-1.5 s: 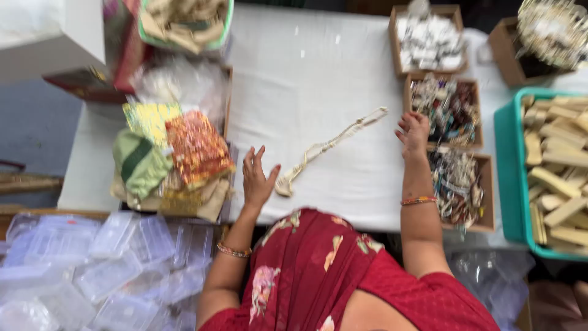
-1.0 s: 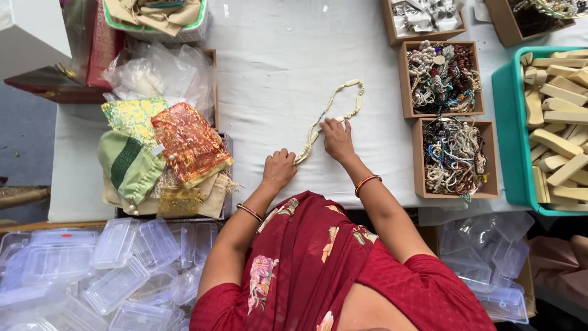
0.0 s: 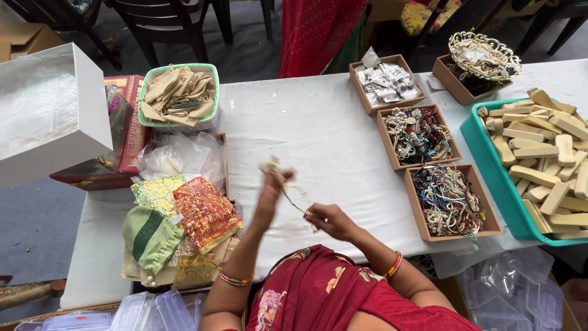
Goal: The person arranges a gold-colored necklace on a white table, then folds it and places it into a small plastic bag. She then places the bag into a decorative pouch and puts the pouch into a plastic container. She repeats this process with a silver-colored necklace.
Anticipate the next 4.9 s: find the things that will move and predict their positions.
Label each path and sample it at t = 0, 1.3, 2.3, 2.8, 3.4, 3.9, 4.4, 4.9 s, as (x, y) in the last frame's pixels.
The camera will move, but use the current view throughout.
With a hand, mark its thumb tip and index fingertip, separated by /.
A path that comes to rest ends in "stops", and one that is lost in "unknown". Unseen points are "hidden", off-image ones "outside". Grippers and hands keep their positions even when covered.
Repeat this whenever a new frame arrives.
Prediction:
cream-gold beaded necklace: (288, 193) (333, 183) (327, 185) (353, 183) (343, 186) (323, 185) (327, 181) (347, 182)
left hand: (274, 180)/(273, 159) (276, 182)/(269, 170) (281, 191)/(270, 175) (299, 202)/(293, 182) (290, 195)/(287, 182) (269, 187)/(271, 176) (292, 196)/(284, 180) (319, 205)/(310, 184)
right hand: (309, 217)/(308, 216) (405, 163)/(404, 168) (360, 191)/(357, 177) (320, 193)/(318, 177) (312, 193)/(310, 191) (374, 176)/(375, 172) (351, 167)/(350, 164) (319, 189)/(314, 176)

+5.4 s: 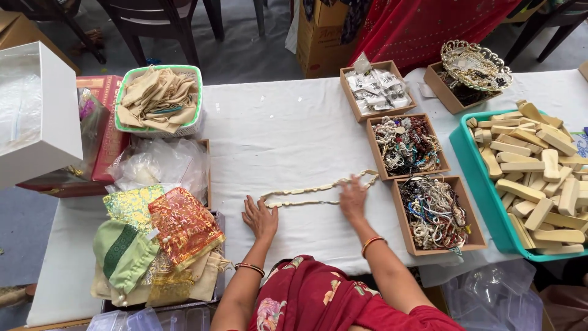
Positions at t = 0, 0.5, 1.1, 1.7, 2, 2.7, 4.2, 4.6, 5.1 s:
cream-gold beaded necklace: (314, 194) (309, 197) (311, 197) (309, 197) (313, 196) (316, 202) (339, 201) (323, 207) (342, 206)
left hand: (276, 207)/(265, 198) (268, 207)/(255, 197) (257, 204)/(253, 194) (275, 209)/(261, 191) (279, 211)/(263, 192) (283, 221)/(265, 197) (290, 216)/(278, 194) (273, 215)/(261, 196) (298, 197)/(293, 190)
right hand: (341, 192)/(341, 179) (357, 206)/(356, 196) (366, 184)/(366, 178) (339, 200)/(341, 181) (317, 206)/(324, 186) (359, 205)/(365, 197) (311, 210)/(309, 192) (342, 202)/(346, 187) (305, 199)/(301, 193)

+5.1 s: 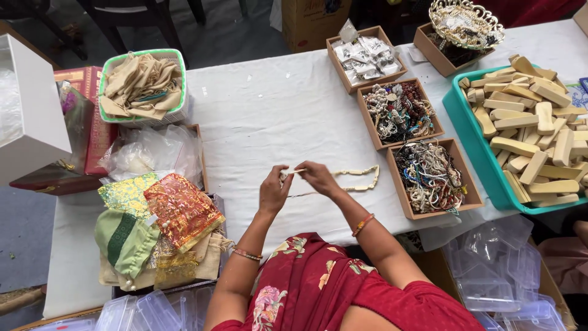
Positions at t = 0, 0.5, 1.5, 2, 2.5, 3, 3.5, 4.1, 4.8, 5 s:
cream-gold beaded necklace: (335, 179) (289, 170) (285, 171) (293, 174) (313, 186) (294, 168) (287, 175) (304, 173) (283, 159) (295, 174)
left hand: (291, 174)/(286, 168) (286, 152)/(287, 146) (293, 169)/(287, 168) (280, 166)/(297, 171) (306, 185)/(309, 197) (295, 176)/(302, 162) (297, 181)/(290, 175) (306, 180)/(307, 183) (295, 179)/(286, 157) (301, 180)/(293, 176)
right hand: (299, 176)/(294, 171) (294, 185)/(300, 183) (295, 197)/(299, 193) (299, 178)/(296, 183) (309, 189)/(311, 178) (302, 172)/(296, 180) (303, 189)/(308, 190) (297, 187)/(302, 163) (297, 182)/(300, 178) (302, 185)/(305, 170)

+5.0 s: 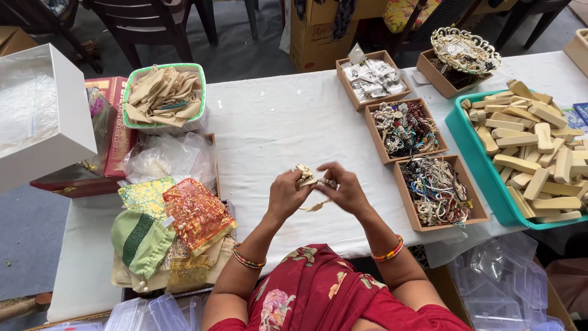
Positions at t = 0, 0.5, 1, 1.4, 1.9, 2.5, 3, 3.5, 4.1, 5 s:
cream-gold beaded necklace: (308, 178) (307, 178) (296, 162) (308, 182) (308, 178) (351, 157) (355, 154) (347, 153) (356, 147) (364, 170)
left hand: (313, 185)/(305, 181) (309, 172)/(316, 172) (308, 184)/(303, 158) (310, 183)/(312, 185) (311, 175)/(314, 181) (351, 152)/(354, 153) (360, 153)/(358, 152) (351, 157)/(351, 149) (360, 155)/(360, 147) (361, 169)/(363, 169)
right hand: (314, 188)/(318, 174) (316, 170)/(309, 177) (318, 186)/(313, 175) (315, 173)/(315, 168) (315, 168)/(317, 164) (355, 170)/(349, 158) (371, 170)/(367, 165) (356, 166)/(357, 162) (366, 161)/(368, 161) (358, 183)/(362, 153)

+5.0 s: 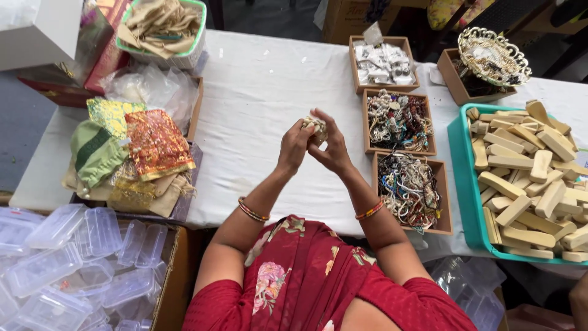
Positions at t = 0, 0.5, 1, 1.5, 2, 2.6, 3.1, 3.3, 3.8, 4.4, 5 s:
cream-gold beaded necklace: (314, 129) (313, 126) (300, 115) (299, 118) (284, 129) (296, 157) (307, 154) (306, 155) (307, 154) (309, 154) (305, 151)
white cardboard box: (35, 32) (35, 32) (35, 32) (35, 32) (35, 32) (35, 32) (35, 32) (35, 32) (35, 32) (14, 14) outside
orange and gold pouch: (158, 143) (158, 143) (158, 143) (158, 143) (158, 143) (158, 143) (142, 126) (136, 123) (140, 118) stops
left hand: (310, 126)/(315, 128) (306, 118)/(309, 120) (293, 109)/(297, 114) (296, 107)/(297, 116) (279, 121)/(274, 119) (236, 139)/(219, 118) (156, 136)/(137, 122) (140, 129)/(117, 118) (101, 87)/(65, 78) (61, 22)/(33, 26) (2, 134)/outside
right hand: (305, 141)/(315, 110) (306, 134)/(306, 107) (293, 124)/(291, 99) (293, 117)/(294, 104) (286, 115)/(278, 119) (295, 143)/(292, 145) (310, 141)/(307, 143) (309, 140)/(305, 142) (310, 140)/(306, 141) (312, 141)/(308, 141) (307, 136)/(303, 138)

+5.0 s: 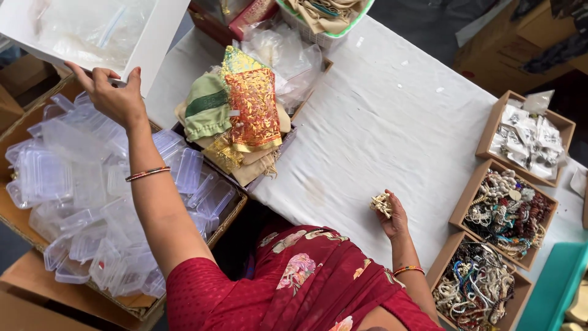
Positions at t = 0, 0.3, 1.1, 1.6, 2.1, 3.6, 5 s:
cream-gold beaded necklace: (381, 204) (382, 206) (379, 206) (379, 209) (381, 207) (371, 193) (371, 189)
white cardboard box: (96, 32) (130, 43) (166, 63) stops
orange and gold pouch: (253, 109) (253, 109) (253, 109) (244, 95) (255, 98) stops
green drawstring pouch: (207, 106) (207, 106) (214, 112) (191, 128) (202, 111) stops
small clear plastic bag: hidden hidden hidden hidden (286, 60) (371, 177) (370, 184)
left hand: (139, 72)/(117, 80) (156, 90)/(137, 95) (227, 84)/(205, 71) (214, 80)/(191, 64) (296, 82)/(291, 65) (371, 179)/(365, 178) (363, 191)/(375, 176)
right hand: (392, 193)/(386, 189) (393, 195)/(387, 191) (391, 196)/(385, 192) (391, 198)/(386, 192) (393, 200)/(389, 194) (378, 179)/(373, 180) (372, 186)/(376, 182)

